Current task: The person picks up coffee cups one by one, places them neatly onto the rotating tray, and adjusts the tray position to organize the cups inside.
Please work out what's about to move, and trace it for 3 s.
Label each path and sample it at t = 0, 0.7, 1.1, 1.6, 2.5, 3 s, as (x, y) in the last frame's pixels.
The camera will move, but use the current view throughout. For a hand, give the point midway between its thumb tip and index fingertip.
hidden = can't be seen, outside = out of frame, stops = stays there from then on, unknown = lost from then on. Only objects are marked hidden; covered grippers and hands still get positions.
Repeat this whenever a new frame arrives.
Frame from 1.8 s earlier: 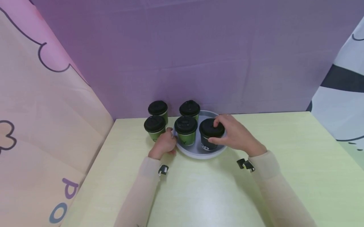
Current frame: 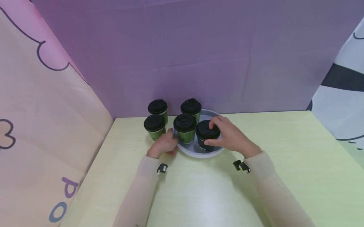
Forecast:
left hand: (175, 134) (174, 132) (174, 131) (174, 130) (173, 124) (155, 114)
right hand: (209, 137) (210, 125) (224, 119) (230, 124) (227, 128) (229, 128)

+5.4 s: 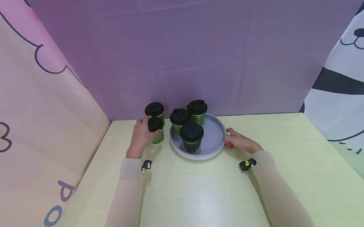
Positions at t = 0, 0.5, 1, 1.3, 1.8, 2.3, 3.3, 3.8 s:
black lidded coffee cup: (192, 137) (191, 137) (190, 137) (190, 136) (189, 136) (188, 136) (185, 134) (185, 134)

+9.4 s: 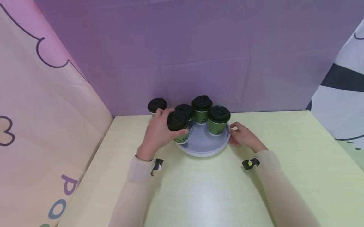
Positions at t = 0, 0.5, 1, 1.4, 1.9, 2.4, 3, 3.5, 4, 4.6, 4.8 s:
black lidded coffee cup: (185, 117) (186, 116) (186, 115) (186, 113) (186, 113) (186, 113) (186, 113) (186, 113) (187, 111) (190, 111) (191, 111)
green coffee cup with black lid: (202, 110) (205, 110) (206, 110) (205, 110) (205, 110) (205, 110) (205, 110) (206, 110) (208, 110) (211, 111) (212, 111)
green coffee cup with black lid: (218, 120) (219, 123) (219, 123) (217, 124) (217, 124) (217, 124) (217, 124) (217, 124) (216, 126) (214, 129) (214, 130)
left hand: (181, 120) (183, 121) (185, 121) (187, 122) (186, 123) (186, 123) (186, 123) (181, 117) (166, 112) (158, 111) (158, 106)
right hand: (230, 129) (229, 132) (229, 134) (229, 135) (228, 137) (228, 137) (228, 133) (228, 131) (228, 133) (227, 136) (227, 137)

